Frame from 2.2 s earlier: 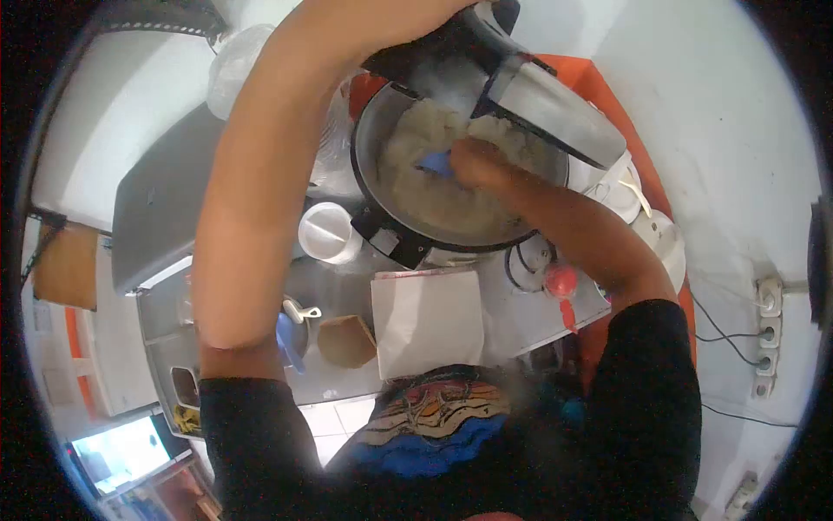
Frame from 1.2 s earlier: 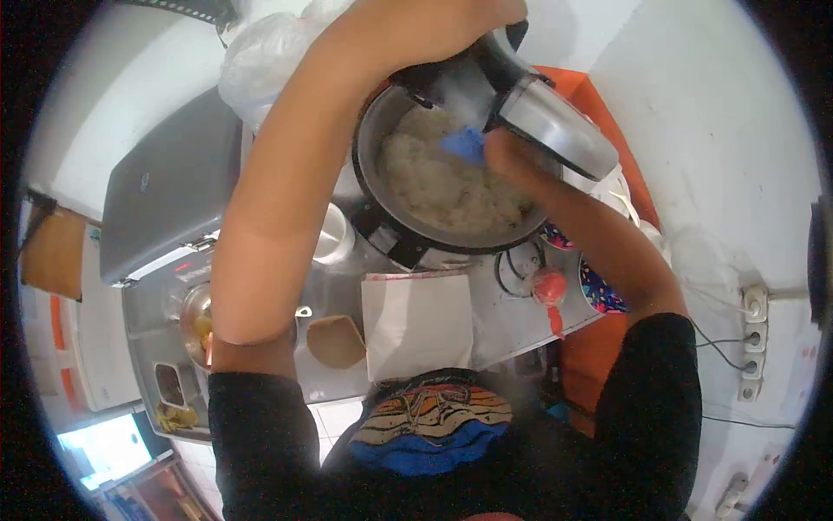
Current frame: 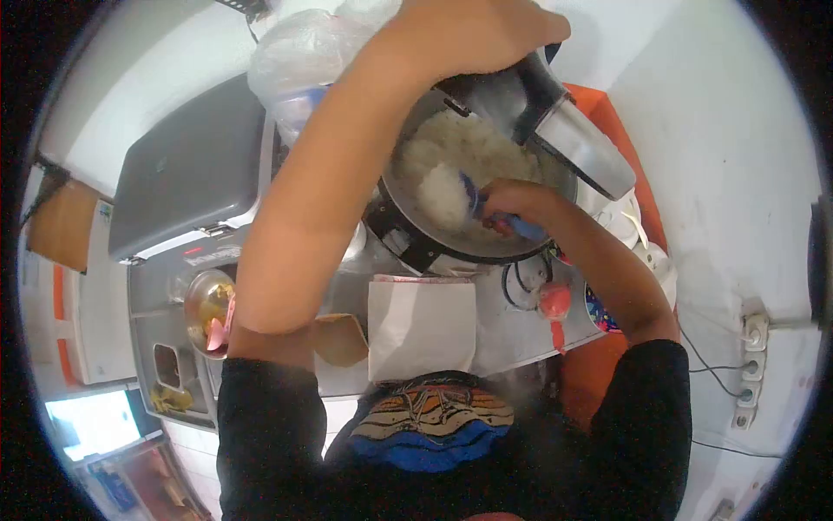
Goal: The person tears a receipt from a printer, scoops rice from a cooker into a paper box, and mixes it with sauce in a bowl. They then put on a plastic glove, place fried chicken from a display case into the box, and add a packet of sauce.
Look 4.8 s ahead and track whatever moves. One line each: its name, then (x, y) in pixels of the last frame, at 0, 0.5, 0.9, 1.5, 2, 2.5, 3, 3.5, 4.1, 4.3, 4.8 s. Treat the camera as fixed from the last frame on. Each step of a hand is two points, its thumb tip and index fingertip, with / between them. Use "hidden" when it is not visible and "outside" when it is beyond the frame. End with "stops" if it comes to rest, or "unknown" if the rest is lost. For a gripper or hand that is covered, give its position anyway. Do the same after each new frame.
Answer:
rice cooker lid: (547, 111) (535, 139) (465, 168) (460, 173) stops
blue rice scoop: (471, 202) (484, 252) (386, 361) (243, 317) (207, 297) (410, 305) (425, 310) stops
small plastic bag of orange sauce: hidden (257, 361) (257, 361) (257, 361) (257, 361) (257, 363) (202, 364) (193, 332) (196, 314) (199, 312) (208, 304)
portion of rice: (442, 195) (471, 213) (347, 252) (246, 288) (214, 295) (218, 289) stops
left hand: (554, 20)/outside (483, 122)/(476, 54) (369, 269)/(349, 226) (217, 397)/(214, 393) (238, 372)/(228, 362) (246, 365)/(245, 362) (191, 361)/(191, 354) (194, 349)/(193, 330) (192, 329)/(198, 318) (193, 324)/(199, 320) (203, 309)/(210, 306)
right hand: (480, 216)/(478, 215) (468, 291)/(473, 289) (362, 388)/(369, 388) (226, 337)/(229, 334) (202, 321)/(195, 295) (389, 336)/(404, 311) (214, 363)/(215, 356) (203, 344)/(205, 338) (204, 323)/(209, 319) (211, 322)/(215, 315) (214, 303)/(218, 303)

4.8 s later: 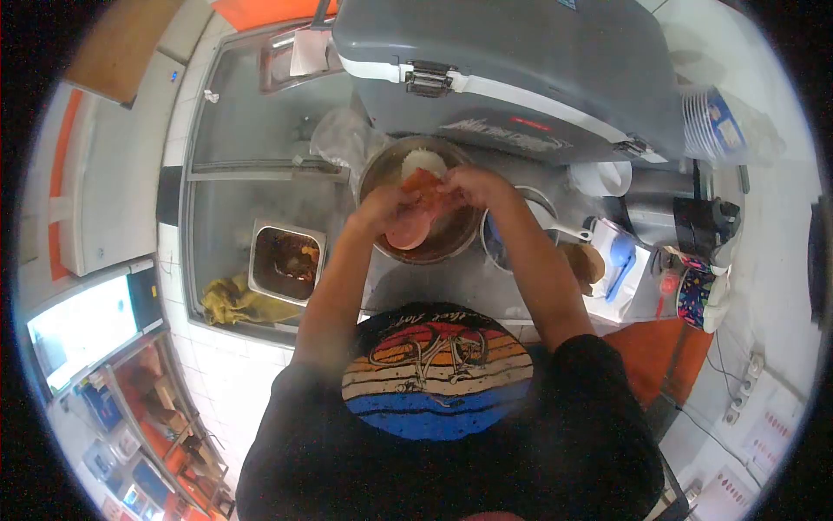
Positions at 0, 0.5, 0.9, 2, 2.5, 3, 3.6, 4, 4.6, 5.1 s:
small plastic bag of orange sauce: (420, 186) (428, 187) (435, 191) (425, 194) (432, 200) (596, 266) (583, 359) (603, 339) hidden hidden
left hand: (417, 192)/(422, 189) (415, 181)/(422, 184) (420, 184)/(420, 190) (415, 190)/(417, 197) (418, 189)/(405, 196) (397, 244)/(392, 249) (483, 256)/(469, 248) (555, 291)/(539, 287) (533, 327)/(524, 320) (477, 277)/(473, 270)
right hand: (438, 188)/(433, 188) (440, 179)/(437, 179) (436, 182)/(438, 185) (426, 186)/(444, 189) (445, 190)/(446, 203) (604, 286)/(595, 283) (590, 364)/(584, 362) (599, 344)/(594, 344) (636, 361)/(634, 361) (549, 277)/(549, 275)

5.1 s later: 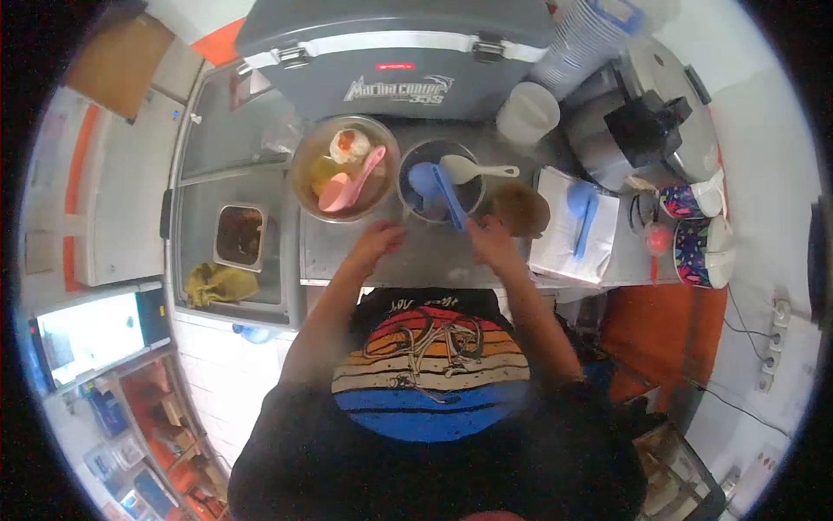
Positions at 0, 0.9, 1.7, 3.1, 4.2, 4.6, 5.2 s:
dark steel bowl with blue scoop and white paddle: (441, 181) (250, 187) (225, 237) stops
pink rice scoop: (346, 186) (346, 186) (346, 186) (309, 201) stops
steel mixing bowl: (345, 168) (345, 168) (345, 168) (345, 167) (357, 175) stops
portion of rice: (349, 145) (349, 145) (349, 145) (349, 145) (343, 154) (337, 157) (343, 165)
metal spoon: hidden hidden hidden (363, 171) (357, 154) (350, 153) hidden
left hand: (397, 226)/(398, 225) (239, 225)/(245, 224) (232, 283)/(236, 278) (307, 213)/(313, 213) (313, 214)/(312, 213) stops
right hand: (476, 219)/(482, 222) (420, 216)/(419, 208) (440, 224)/(439, 219) (365, 170)/(369, 167) (365, 157)/(375, 159) (358, 148)/(366, 151) (359, 159)/(366, 160)

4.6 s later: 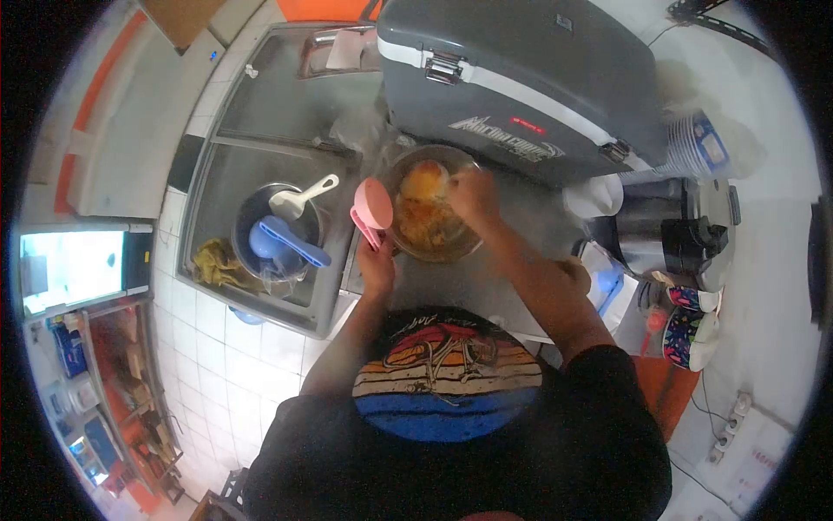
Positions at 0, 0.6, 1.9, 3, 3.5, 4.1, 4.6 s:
portion of rice: (424, 182) (424, 190) (425, 201) (430, 215) (434, 192) (433, 216) (434, 217)
metal spoon: (442, 185) hidden hidden (452, 228) hidden hidden hidden
right hand: (453, 184)/(459, 189) (446, 193)/(450, 194) (444, 203)/(447, 197) (463, 211)/(466, 215) (462, 203)/(468, 201) (449, 207)/(456, 200) (459, 202)/(464, 195)

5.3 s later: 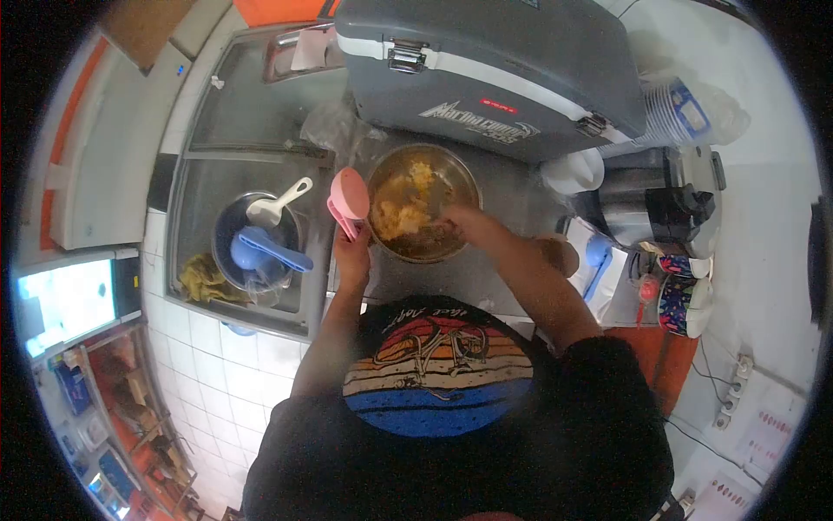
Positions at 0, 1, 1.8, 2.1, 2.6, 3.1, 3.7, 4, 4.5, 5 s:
portion of rice: (406, 206) (411, 210) (408, 219) (413, 218) (417, 188) (412, 202) (408, 194) (412, 205) stops
metal spoon: (433, 221) hidden hidden hidden (448, 194) (434, 190) (409, 205) hidden hidden hidden
right hand: (442, 217)/(440, 223) (416, 196)/(419, 192) (439, 210)/(444, 206) (447, 215)/(453, 214) (458, 197)/(455, 206) (439, 191)/(444, 175) (420, 211)/(426, 203) (436, 194)/(442, 182) (415, 202)/(422, 195) (439, 197)/(447, 193)

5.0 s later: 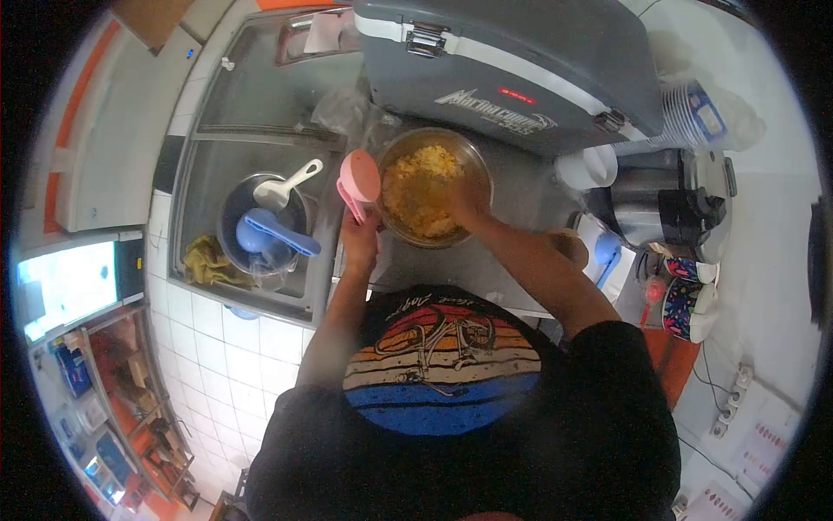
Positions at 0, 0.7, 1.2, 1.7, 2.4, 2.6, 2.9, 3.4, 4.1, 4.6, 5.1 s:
metal spoon: hidden hidden hidden hidden hidden hidden hidden (432, 203) hidden hidden (435, 178)
right hand: (451, 186)/(459, 182) (454, 172)/(468, 159) (457, 170)/(459, 165) (473, 187)/(475, 182) (463, 189)/(467, 190) (447, 201)/(452, 196) (436, 187)/(442, 179) (433, 202)/(430, 203) (457, 190)/(465, 188) (446, 176)/(455, 173) (442, 180)/(448, 174)

